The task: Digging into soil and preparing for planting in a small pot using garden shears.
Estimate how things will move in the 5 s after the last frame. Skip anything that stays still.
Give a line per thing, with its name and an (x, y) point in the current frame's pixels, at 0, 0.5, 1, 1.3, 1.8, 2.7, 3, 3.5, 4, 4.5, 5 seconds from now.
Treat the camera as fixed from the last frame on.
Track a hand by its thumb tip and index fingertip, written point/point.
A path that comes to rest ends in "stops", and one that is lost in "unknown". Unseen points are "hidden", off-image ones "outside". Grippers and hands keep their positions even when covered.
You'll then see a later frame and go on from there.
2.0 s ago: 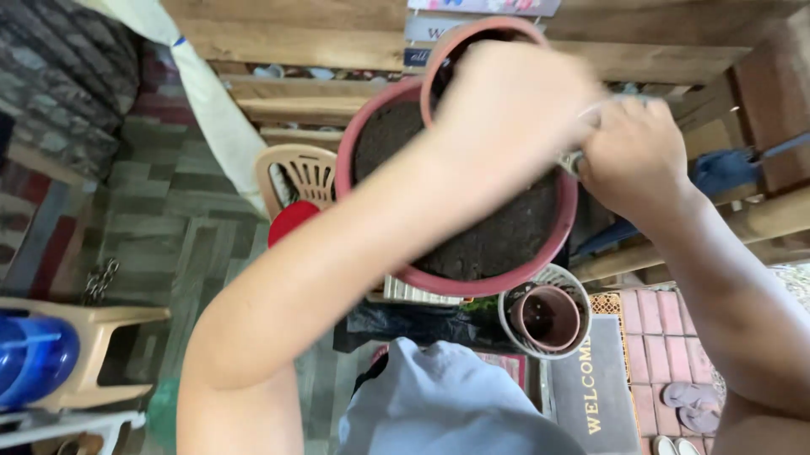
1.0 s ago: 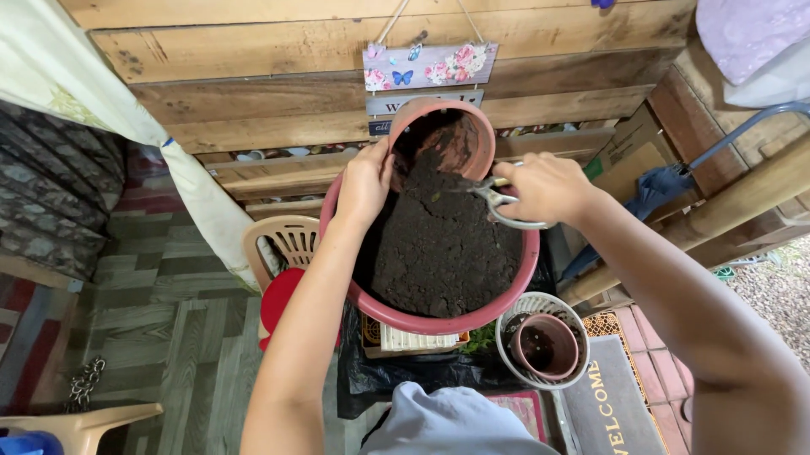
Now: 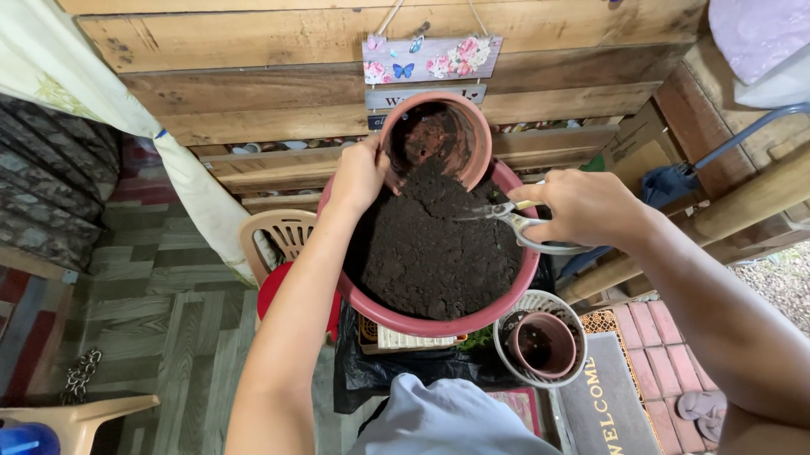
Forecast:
gray-handled garden shears: (509, 215) (494, 215) (491, 217) (511, 232) (477, 246) (477, 172) (532, 211) (506, 226) (490, 212) (477, 181) (479, 195)
left hand: (384, 155)/(389, 146) (392, 139)/(391, 134) (382, 138)/(382, 134) (376, 141)/(369, 123) (368, 169)/(367, 145) (375, 171)/(374, 154) stops
right hand: (528, 238)/(513, 198) (518, 238)/(497, 198) (512, 239)/(494, 199) (526, 260)/(510, 213) (482, 263)/(474, 226) (494, 170)/(487, 148) (548, 229)/(534, 189) (516, 244)/(501, 208) (505, 224)/(485, 192) (480, 193)/(473, 185) (487, 215)/(486, 189)

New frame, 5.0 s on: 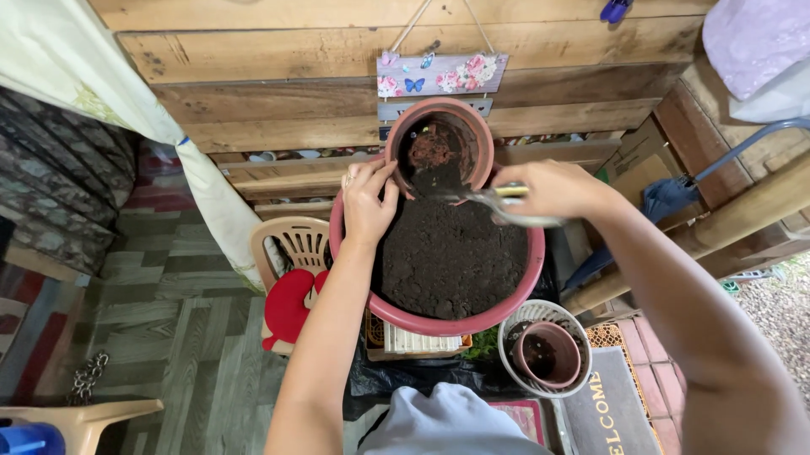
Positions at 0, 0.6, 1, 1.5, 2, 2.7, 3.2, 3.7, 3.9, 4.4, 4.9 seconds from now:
gray-handled garden shears: (491, 200) (503, 252) (492, 246) (482, 192) (524, 233) (507, 248) (495, 231) (480, 196) (477, 226) (468, 245) (492, 193)
right hand: (499, 219)/(498, 194) (513, 272)/(509, 230) (499, 268)/(495, 226) (482, 201)/(483, 200) (543, 263)/(530, 222) (513, 267)/(509, 225) (504, 248)/(498, 210) (484, 190)/(484, 207) (486, 225)/(483, 233) (472, 248)/(473, 244) (496, 200)/(491, 205)

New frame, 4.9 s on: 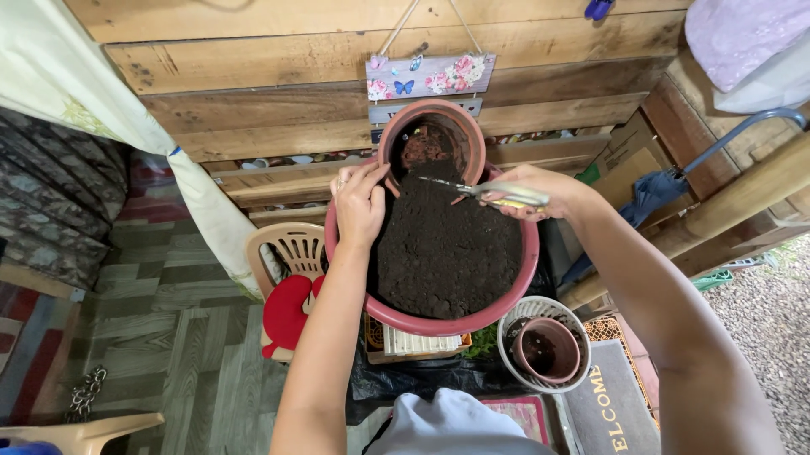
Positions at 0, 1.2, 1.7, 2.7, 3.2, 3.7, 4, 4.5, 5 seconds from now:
gray-handled garden shears: (483, 191) (476, 256) (484, 220) (469, 165) (499, 228) (510, 297) (509, 307) (514, 263) (500, 275)
right hand: (487, 197)/(483, 203) (476, 269)/(489, 236) (491, 229)/(492, 215) (465, 167)/(481, 178) (515, 244)/(505, 228) (527, 307)/(508, 298) (522, 313)/(506, 311) (528, 279)/(515, 261) (510, 285)/(515, 250)

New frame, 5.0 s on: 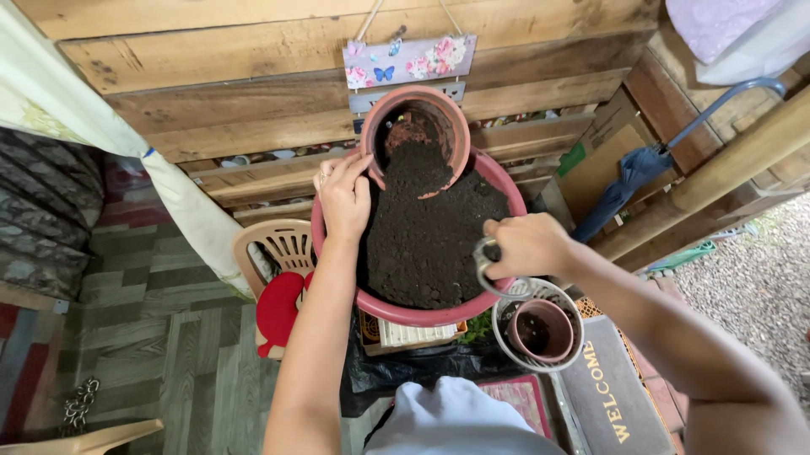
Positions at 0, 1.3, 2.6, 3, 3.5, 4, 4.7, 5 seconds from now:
gray-handled garden shears: (487, 262) (447, 214) (498, 216) (497, 224) (471, 195) (473, 180) (463, 259) (463, 242)
right hand: (497, 271)/(501, 235) (464, 220)/(454, 225) (512, 242)/(509, 199) (509, 245)/(503, 209) (486, 211)/(475, 190) (482, 200)/(472, 177) (467, 272)/(483, 243) (463, 255)/(478, 225)

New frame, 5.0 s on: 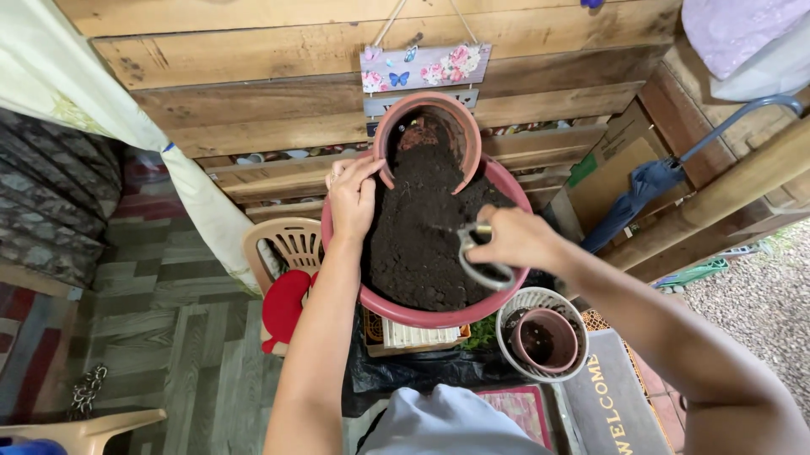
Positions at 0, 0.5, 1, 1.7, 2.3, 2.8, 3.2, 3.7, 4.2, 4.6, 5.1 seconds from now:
gray-handled garden shears: (471, 245) (477, 201) (457, 170) (420, 255) (474, 210) (468, 166) (488, 216) (492, 268) (481, 238) (475, 178) (491, 215)
right hand: (470, 257)/(487, 229) (484, 213)/(487, 196) (445, 170)/(466, 184) (410, 257)/(419, 272) (476, 216)/(469, 218) (461, 168)/(467, 177) (498, 238)/(494, 212) (495, 287)/(496, 266) (484, 250)/(485, 231) (472, 190)/(467, 189) (497, 244)/(491, 212)

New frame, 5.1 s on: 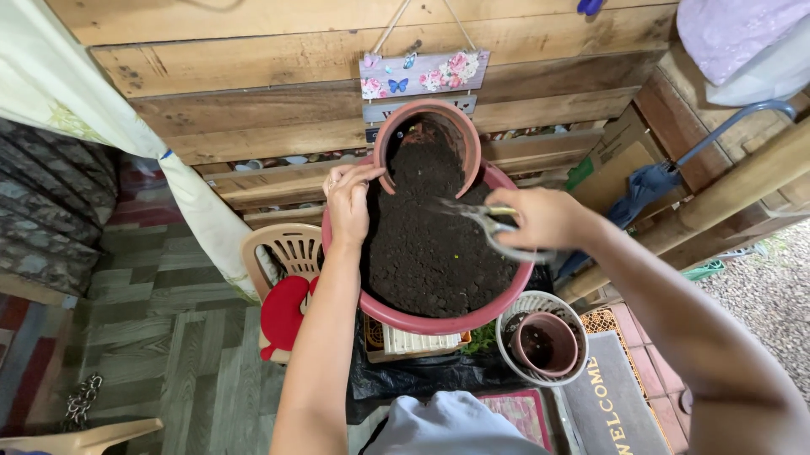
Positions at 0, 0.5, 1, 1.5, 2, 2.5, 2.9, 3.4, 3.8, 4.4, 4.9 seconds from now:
gray-handled garden shears: (489, 220) (497, 253) (479, 244) (465, 183) (496, 247) (508, 299) (466, 260) (469, 228) (450, 189) (478, 202) (444, 182)
right hand: (495, 249)/(488, 217) (502, 267)/(516, 232) (487, 260)/(485, 225) (465, 184)/(468, 192) (505, 256)/(498, 242) (511, 312)/(519, 283) (467, 274)/(473, 250) (476, 240)/(477, 217) (448, 181)/(452, 202) (479, 207)/(485, 183) (439, 179)/(456, 175)

